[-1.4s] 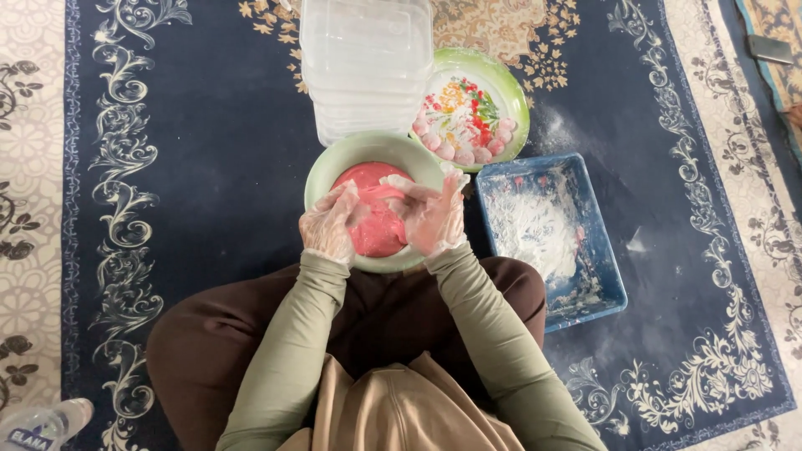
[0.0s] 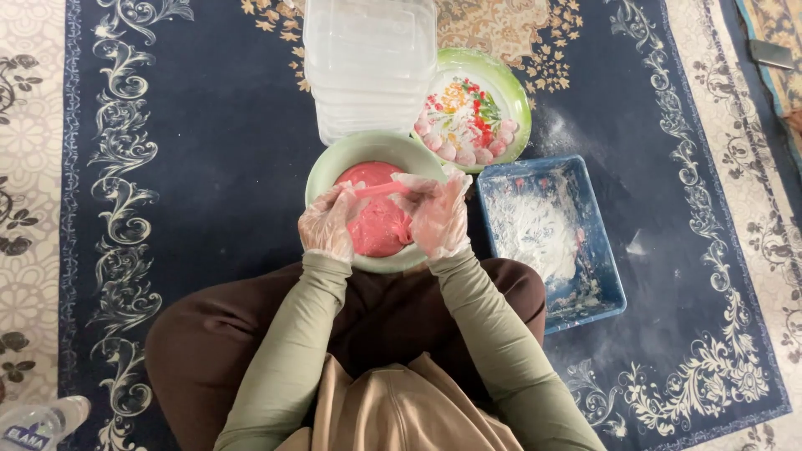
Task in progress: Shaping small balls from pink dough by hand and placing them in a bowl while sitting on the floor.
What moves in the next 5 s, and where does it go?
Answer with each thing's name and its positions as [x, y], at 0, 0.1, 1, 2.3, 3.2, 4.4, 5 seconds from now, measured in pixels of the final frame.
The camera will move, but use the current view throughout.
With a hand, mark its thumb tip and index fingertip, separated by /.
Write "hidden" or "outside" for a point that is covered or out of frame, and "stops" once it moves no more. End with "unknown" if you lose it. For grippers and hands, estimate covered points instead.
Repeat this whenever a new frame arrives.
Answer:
left hand: [357, 185]/[351, 180] [361, 187]/[357, 178] [378, 196]/[366, 191] [377, 198]/[369, 182] [357, 188]/[352, 184] [367, 195]/[355, 183] [374, 205]/[365, 187]
right hand: [417, 188]/[427, 164] [454, 171]/[404, 176] [441, 196]/[421, 176] [455, 179]/[424, 184] [384, 204]/[412, 178] [378, 198]/[436, 172] [445, 198]/[447, 178]

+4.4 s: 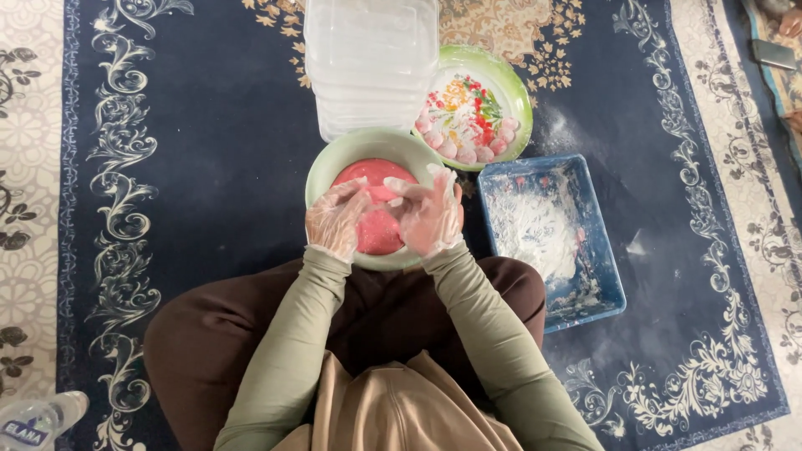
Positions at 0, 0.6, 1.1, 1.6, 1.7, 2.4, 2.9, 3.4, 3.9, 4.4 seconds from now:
small piece of pink dough: [380, 194] [368, 195] [373, 203] [377, 199] [387, 194] [375, 197] [363, 203] [381, 199] [364, 197] [369, 211]
left hand: [369, 191]/[357, 179] [376, 201]/[367, 183] [386, 205]/[358, 167] [387, 203]/[364, 166] [381, 206]/[366, 168] [375, 195]/[366, 176] [353, 184]/[342, 174] [395, 203]/[384, 183] [359, 194]/[354, 184] [389, 210]/[382, 202]
right hand: [380, 195]/[438, 169] [446, 195]/[448, 175] [463, 185]/[409, 178] [391, 207]/[434, 174] [400, 196]/[451, 167] [461, 184]/[387, 179] [429, 181]/[402, 177] [451, 188]/[426, 176] [456, 182]/[398, 172] [458, 180]/[384, 187]

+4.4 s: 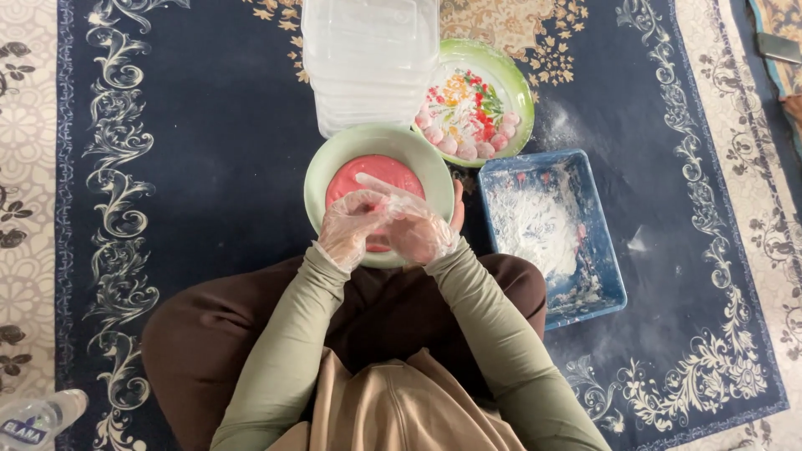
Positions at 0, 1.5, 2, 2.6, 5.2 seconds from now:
left hand: [389, 207]/[382, 199] [373, 202]/[373, 202] [369, 198]/[368, 198] [382, 197]/[371, 192] [357, 191]/[362, 167]
right hand: [460, 177]/[384, 184] [460, 181]/[386, 164] [457, 183]/[397, 166] [455, 183]/[411, 166] [445, 190]/[380, 168]

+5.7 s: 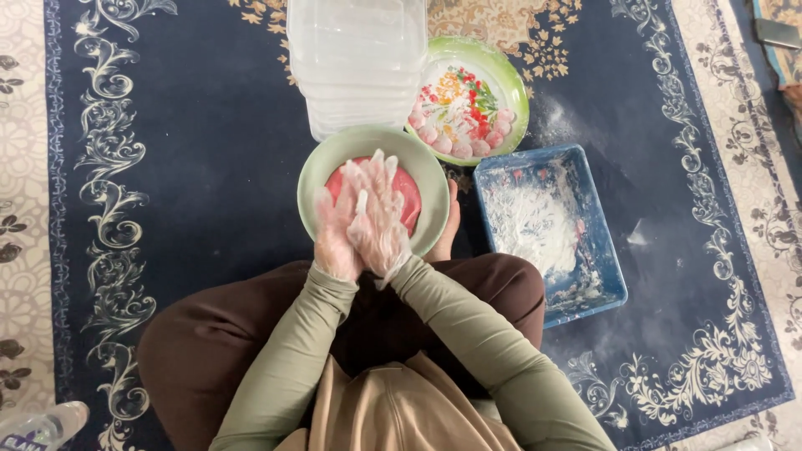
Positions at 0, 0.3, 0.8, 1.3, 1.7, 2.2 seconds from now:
left hand: [320, 184]/[355, 158] [392, 187]/[382, 147] [332, 193]/[370, 170] [360, 203]/[368, 172] [329, 199]/[348, 163] [312, 198]/[331, 166]
right hand: [445, 184]/[384, 159] [447, 182]/[391, 155] [443, 187]/[384, 158] [451, 174]/[402, 141] [442, 193]/[379, 165] [415, 197]/[369, 169]

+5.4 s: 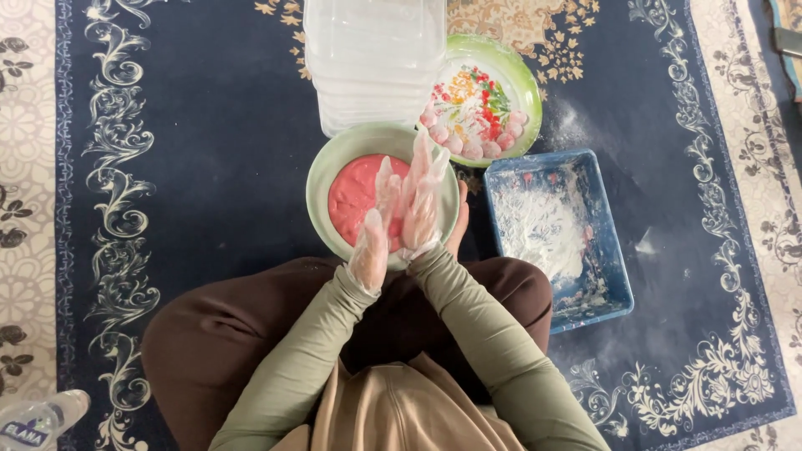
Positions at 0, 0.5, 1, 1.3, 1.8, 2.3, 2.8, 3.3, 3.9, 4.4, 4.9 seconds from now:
small piece of pink dough: [396, 228] [377, 231] [360, 232] [394, 229] [365, 236] [367, 234] [369, 232] [541, 200] [504, 214] [504, 214] hidden
left hand: [370, 208]/[380, 167] [359, 194]/[353, 162] [316, 200]/[336, 162] [373, 197]/[381, 168] [313, 187]/[353, 155] [350, 195]/[387, 156] [343, 192]/[341, 159] [341, 180]/[335, 152] [330, 181]/[333, 161] [338, 179]/[334, 158] [341, 176]/[340, 156]
right hand: [470, 188]/[447, 171] [459, 183]/[396, 158] [423, 191]/[386, 160] [469, 177]/[430, 162] [424, 201]/[380, 168] [458, 179]/[396, 152] [431, 183]/[360, 191] [559, 179]/[543, 170] [558, 231]/[556, 212] [524, 202]/[523, 200] [515, 214]/[506, 209]

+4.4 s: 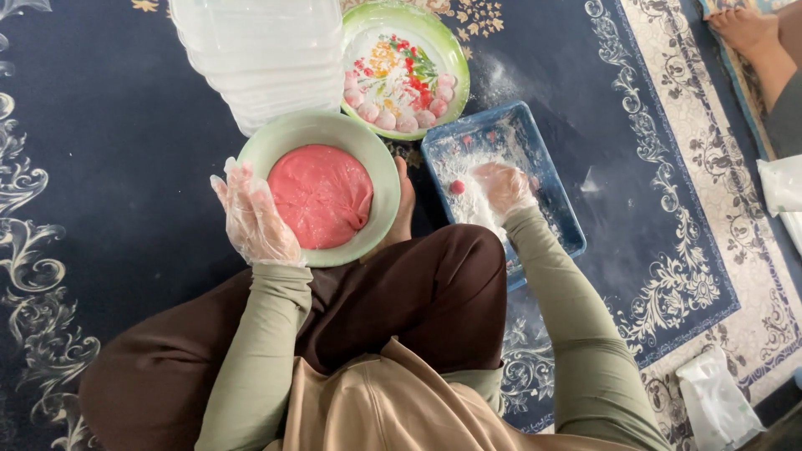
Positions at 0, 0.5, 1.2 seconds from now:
right hand: [474, 172]/[473, 170] [467, 185]/[458, 182] [475, 151]/[483, 154]

